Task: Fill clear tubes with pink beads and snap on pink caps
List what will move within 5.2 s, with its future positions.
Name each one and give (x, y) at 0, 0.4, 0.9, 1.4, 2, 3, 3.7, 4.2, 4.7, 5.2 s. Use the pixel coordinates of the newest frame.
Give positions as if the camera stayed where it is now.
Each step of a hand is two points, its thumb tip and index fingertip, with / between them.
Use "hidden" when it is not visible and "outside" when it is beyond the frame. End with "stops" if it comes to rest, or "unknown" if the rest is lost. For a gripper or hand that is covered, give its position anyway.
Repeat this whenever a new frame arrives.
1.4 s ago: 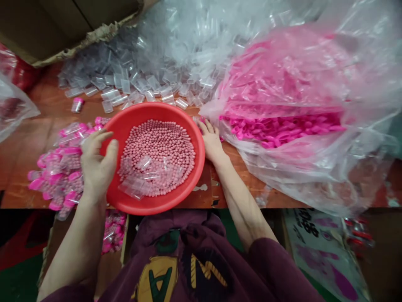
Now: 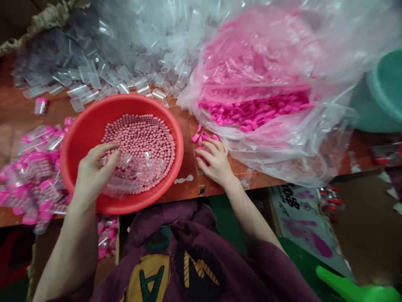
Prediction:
handful of pink caps: hidden hidden (253, 121) (231, 128) (204, 136) (177, 160) (177, 160) (177, 160) (177, 160) hidden
clear plastic tube: hidden hidden hidden hidden hidden (152, 151) (143, 145) (138, 141) (153, 139) (141, 155)
pink flip cap: hidden hidden hidden hidden hidden hidden hidden hidden (207, 145) (148, 132)
left hand: (118, 152)/(119, 147) (123, 156)/(124, 148) (122, 153)/(123, 149) (119, 151)/(122, 146) (114, 149)/(121, 143) (142, 158)/(151, 155) unknown
right hand: (200, 153)/(196, 148) (253, 102)/(279, 94) (252, 102)/(256, 96) unknown

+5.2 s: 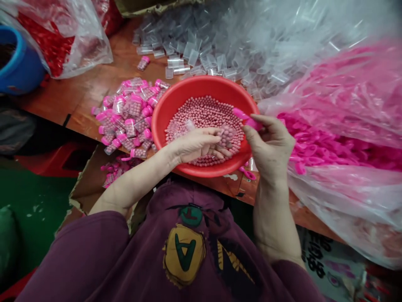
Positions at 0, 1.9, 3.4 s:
clear plastic tube: (225, 138) (217, 154) (205, 141)
pink flip cap: (247, 121) (226, 148) (210, 135)
left hand: (225, 139)/(229, 139) (229, 145)/(223, 146) (207, 132)/(210, 133)
right hand: (245, 125)/(250, 117) (236, 116)/(209, 125) (201, 151)/(208, 121)

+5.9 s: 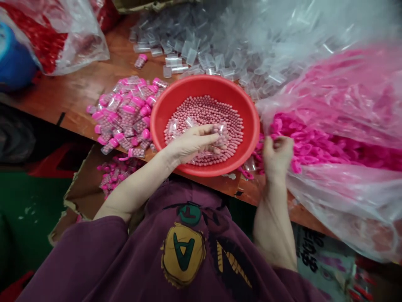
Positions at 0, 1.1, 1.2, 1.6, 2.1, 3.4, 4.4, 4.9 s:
clear plastic tube: (219, 135) (209, 141) (208, 144) (207, 139) (208, 142) (209, 136) (202, 146) (205, 144)
pink flip cap: (275, 134) (216, 132) (215, 134) (220, 132) (213, 133) (213, 126) (210, 143) (214, 141)
left hand: (225, 136)/(224, 133) (214, 137)/(212, 141) (213, 136)/(210, 142) (209, 134)/(211, 135) (209, 137)/(212, 138) (213, 132)/(212, 132) (219, 144)/(215, 144) (220, 140)/(215, 140)
right hand: (264, 135)/(269, 136) (218, 137)/(215, 128) (217, 139)/(213, 131) (223, 136)/(219, 127) (218, 136)/(213, 131) (219, 130)/(214, 125) (256, 109)/(217, 102) (233, 104)/(214, 95)

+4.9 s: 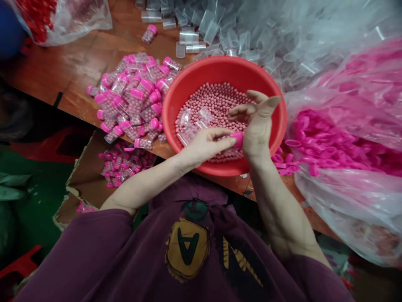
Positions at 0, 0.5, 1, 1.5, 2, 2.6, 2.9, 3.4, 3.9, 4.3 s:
clear plastic tube: (227, 142) (219, 131) (154, 73) hidden hidden hidden hidden hidden hidden hidden
pink flip cap: (237, 140) (226, 125) (159, 64) hidden hidden hidden hidden hidden hidden hidden
clear plastic tube: hidden hidden hidden (231, 126) (242, 133) (231, 133) (247, 135) (249, 132) (239, 132) (239, 139)
pink flip cap: hidden hidden hidden hidden hidden hidden hidden (275, 145) (298, 130) (248, 128)
left hand: (249, 140)/(238, 138) (239, 119)/(231, 124) (173, 56)/(164, 64) (221, 133)/(232, 125) (233, 137)/(239, 134) (226, 132)/(227, 136) (241, 143)/(246, 141) (258, 145)/(253, 132) (238, 139)/(252, 130) (244, 134)/(244, 136)
right hand: (274, 98)/(244, 83) (214, 136)/(225, 114) (226, 110)/(228, 95) (238, 129)/(233, 126) (247, 117)/(241, 123) (320, 150)/(310, 143) (281, 161)/(272, 157) (269, 146)/(273, 143) (298, 132)/(297, 127) (257, 129)/(251, 121)

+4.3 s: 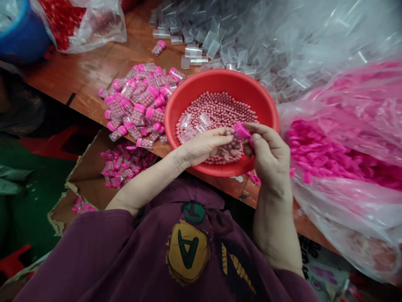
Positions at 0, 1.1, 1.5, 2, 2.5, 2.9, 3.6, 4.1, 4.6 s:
clear plastic tube: (233, 141) (232, 134) (231, 135) (231, 137) (234, 135) (231, 135) (227, 134) (228, 136) (223, 133)
pink flip cap: (242, 131) (244, 125) (236, 126) (238, 129) (244, 131) (240, 132) (236, 131) (237, 135) (231, 130)
left hand: (238, 136)/(238, 138) (233, 129)/(238, 130) (238, 131)/(235, 132) (240, 132)/(238, 134) (238, 133)/(237, 129) (237, 134)/(238, 130) (238, 134)/(234, 132) (243, 138)/(237, 134) (233, 133)/(232, 132)
right hand: (250, 131)/(245, 125) (248, 128)/(247, 122) (243, 127)/(241, 126) (244, 132)/(239, 125) (250, 134)/(246, 128) (245, 136)/(240, 129) (240, 137)/(235, 130) (242, 140)/(237, 134) (235, 134)/(229, 132)

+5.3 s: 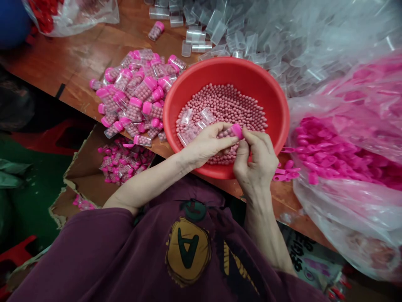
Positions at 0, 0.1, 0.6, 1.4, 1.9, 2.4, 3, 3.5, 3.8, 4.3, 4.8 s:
clear plastic tube: (227, 133) (229, 133) (235, 137) (226, 136) hidden hidden hidden hidden hidden hidden hidden
pink flip cap: (237, 131) (239, 129) (247, 134) (235, 132) hidden hidden hidden hidden hidden hidden hidden
clear plastic tube: hidden hidden hidden hidden (237, 148) (237, 139) (227, 125) (252, 140) (247, 138) (230, 143) (230, 143)
pink flip cap: hidden hidden hidden hidden hidden hidden hidden (274, 159) (265, 152) (242, 132) (255, 129)
left hand: (245, 137)/(238, 132) (244, 131)/(239, 130) (249, 145)/(246, 134) (249, 142)/(237, 135) (158, 75)/(148, 38) (222, 137)/(232, 137) (223, 131)/(226, 132) (247, 148)/(258, 142) (253, 141)/(260, 139) (233, 125)/(245, 140) (235, 125)/(244, 135)
right hand: (245, 141)/(235, 130) (243, 141)/(238, 127) (250, 135)/(249, 131) (217, 142)/(230, 129) (238, 141)/(240, 139) (238, 145)/(236, 134) (308, 149)/(305, 140) (272, 161)/(270, 158) (291, 137)/(309, 141) (244, 140)/(241, 122) (244, 139)/(246, 126)

